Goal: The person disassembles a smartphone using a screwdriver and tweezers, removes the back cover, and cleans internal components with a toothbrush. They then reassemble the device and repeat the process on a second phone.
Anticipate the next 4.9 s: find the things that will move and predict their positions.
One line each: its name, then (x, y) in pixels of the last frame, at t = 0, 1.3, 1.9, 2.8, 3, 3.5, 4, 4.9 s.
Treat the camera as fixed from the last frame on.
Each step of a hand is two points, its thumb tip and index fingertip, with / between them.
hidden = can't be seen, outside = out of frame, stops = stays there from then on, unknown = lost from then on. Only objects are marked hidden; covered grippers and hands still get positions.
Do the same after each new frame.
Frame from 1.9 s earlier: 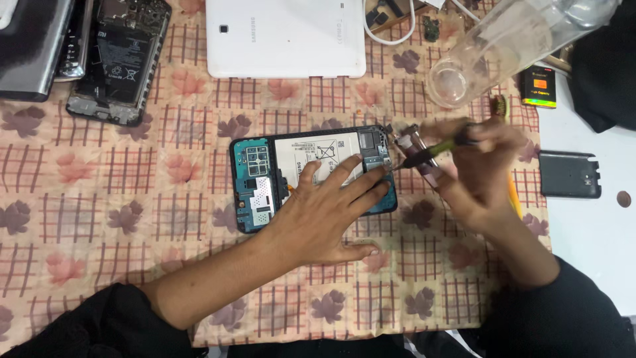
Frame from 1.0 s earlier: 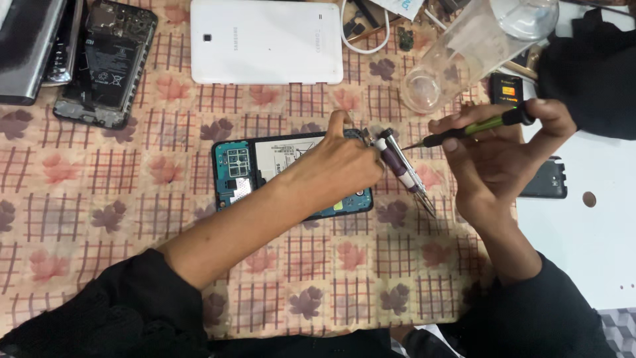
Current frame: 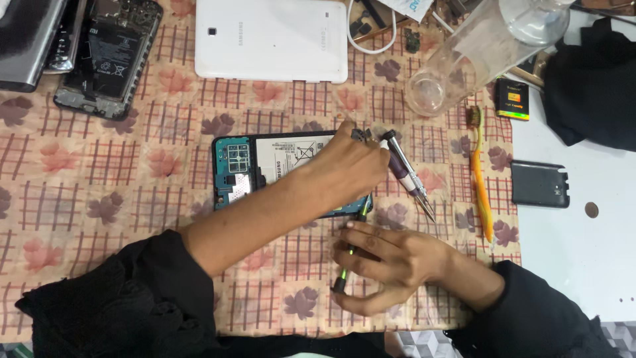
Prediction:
green and black screwdriver: (353, 249) (353, 237) (355, 235) (355, 236) (355, 236) (372, 222) (379, 223) (384, 211)
left hand: (364, 173)/(364, 169) (368, 159)/(363, 156) (363, 164)/(362, 166) (366, 167)/(363, 166) (359, 160)/(375, 149) (191, 185)/(193, 154) (202, 170)/(207, 142) (278, 231)/(281, 142)
right hand: (345, 274)/(336, 289) (346, 271)/(330, 280) (352, 267)/(330, 279) (350, 268)/(330, 279) (350, 271)/(332, 281) (349, 237)/(347, 218) (347, 218)/(354, 197) (364, 217)/(349, 184)

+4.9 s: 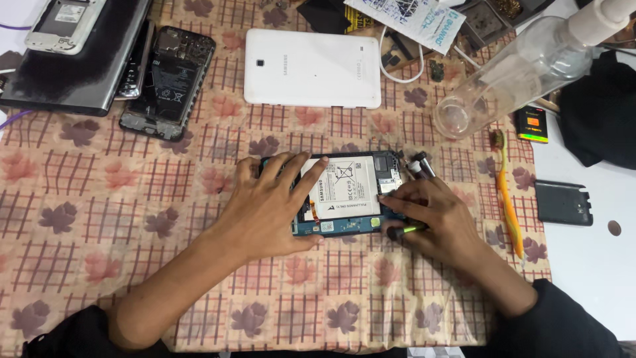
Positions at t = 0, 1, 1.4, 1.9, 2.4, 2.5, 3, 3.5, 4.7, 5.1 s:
green and black screwdriver: (417, 227) (420, 244) (433, 230) (429, 228) (426, 226) (427, 227) (424, 235) (424, 235) (419, 265) (422, 227)
left hand: (314, 246)/(318, 161) (311, 244)/(320, 167) (294, 247)/(316, 163) (288, 251)/(303, 151) (284, 252)/(299, 156) (285, 248)/(298, 158) (287, 241)/(297, 164) (289, 242)/(300, 171) (306, 252)/(305, 173) (307, 254)/(306, 175)
right hand: (396, 232)/(383, 201) (404, 222)/(387, 218) (405, 229)/(402, 207) (403, 235)/(397, 188) (404, 235)/(394, 190) (402, 234)/(395, 191) (397, 220)/(398, 192) (399, 219)/(400, 195) (392, 244)/(397, 227) (403, 234)/(390, 208)

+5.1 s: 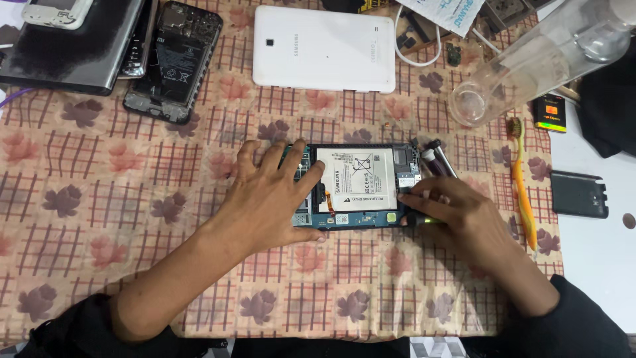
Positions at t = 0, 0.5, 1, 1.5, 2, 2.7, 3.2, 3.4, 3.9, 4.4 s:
green and black screwdriver: (436, 219) (441, 197) (439, 207) (429, 188) (424, 184) (429, 182) (435, 190) (461, 182) (451, 182) (447, 174)
left hand: (317, 242)/(318, 162) (318, 235)/(321, 161) (327, 239)/(355, 182) (327, 240)/(352, 183) (332, 236)/(350, 181) stops
right hand: (416, 225)/(404, 198) (407, 224)/(410, 170) (407, 227)/(411, 170) (404, 233)/(389, 153) (403, 233)/(393, 163) (401, 231)/(393, 151) (403, 227)/(393, 167) (429, 184)/(429, 163) (433, 185)/(433, 180) (416, 193)/(438, 195)

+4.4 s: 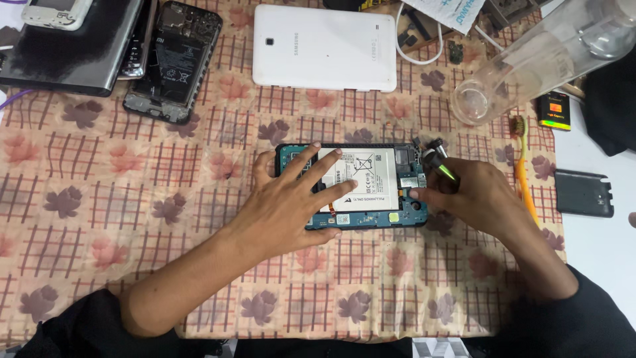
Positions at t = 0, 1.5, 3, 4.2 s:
green and black screwdriver: (450, 175) (442, 189) (627, 207) (533, 160)
blue circuit board: (356, 219) (359, 219) (525, 166) (454, 172)
right hand: (418, 194)/(441, 195) (421, 231)/(418, 166) (574, 201)/(587, 205) (474, 171)/(476, 140)

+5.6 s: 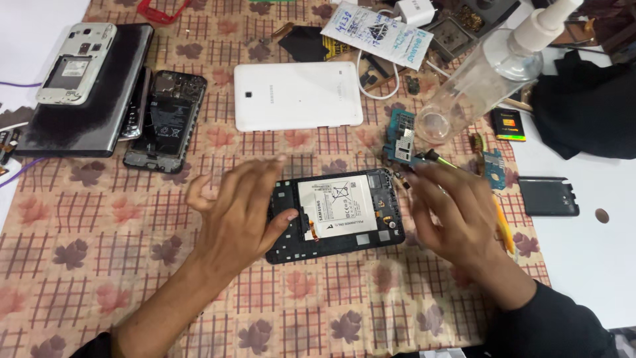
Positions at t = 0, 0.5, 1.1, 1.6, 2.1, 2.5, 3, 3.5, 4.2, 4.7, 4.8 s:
blue circuit board: (444, 169) (444, 169) (431, 167) (361, 260) (341, 261) (336, 260) (342, 252) stops
left hand: (294, 210)/(276, 161) (282, 199)/(260, 154) (281, 193)/(266, 155) (278, 191)/(254, 151) (295, 214)/(279, 164) (289, 292)/(301, 192) (290, 280)/(291, 187) (286, 280)/(285, 183) (289, 280)/(287, 182) (296, 270)/(285, 188) (298, 264)/(285, 188)
right hand: (423, 192)/(420, 178) (465, 165)/(469, 144) (431, 173)/(435, 162) (371, 277)/(363, 260) (346, 272)/(328, 259) (345, 273)/(331, 263) (356, 283)/(340, 268) (354, 279)/(342, 272) (403, 243)/(393, 215) (398, 237)/(390, 212) (397, 238)/(389, 213)

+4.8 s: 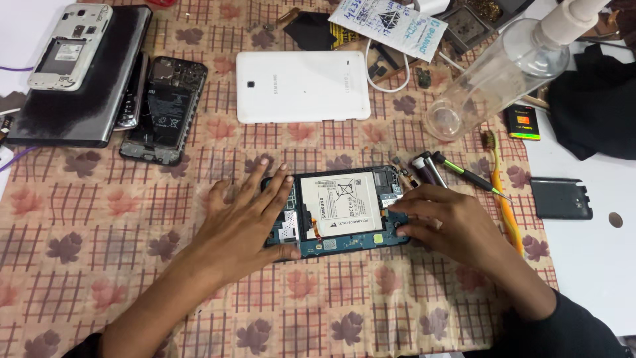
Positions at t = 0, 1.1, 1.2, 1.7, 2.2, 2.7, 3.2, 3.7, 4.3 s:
left hand: (299, 257)/(287, 180) (299, 251)/(287, 179) (300, 250)/(288, 179) (300, 250)/(287, 178) (299, 251)/(287, 179) (299, 248)/(287, 178) (297, 249)/(286, 179) (277, 192)/(258, 140) (211, 212)/(206, 204)
right hand: (401, 234)/(394, 208) (405, 232)/(389, 218) (407, 232)/(388, 218) (409, 235)/(387, 215) (405, 235)/(392, 218) (409, 227)/(391, 212) (408, 233)/(391, 216) (502, 168)/(486, 154) (456, 183)/(454, 164)

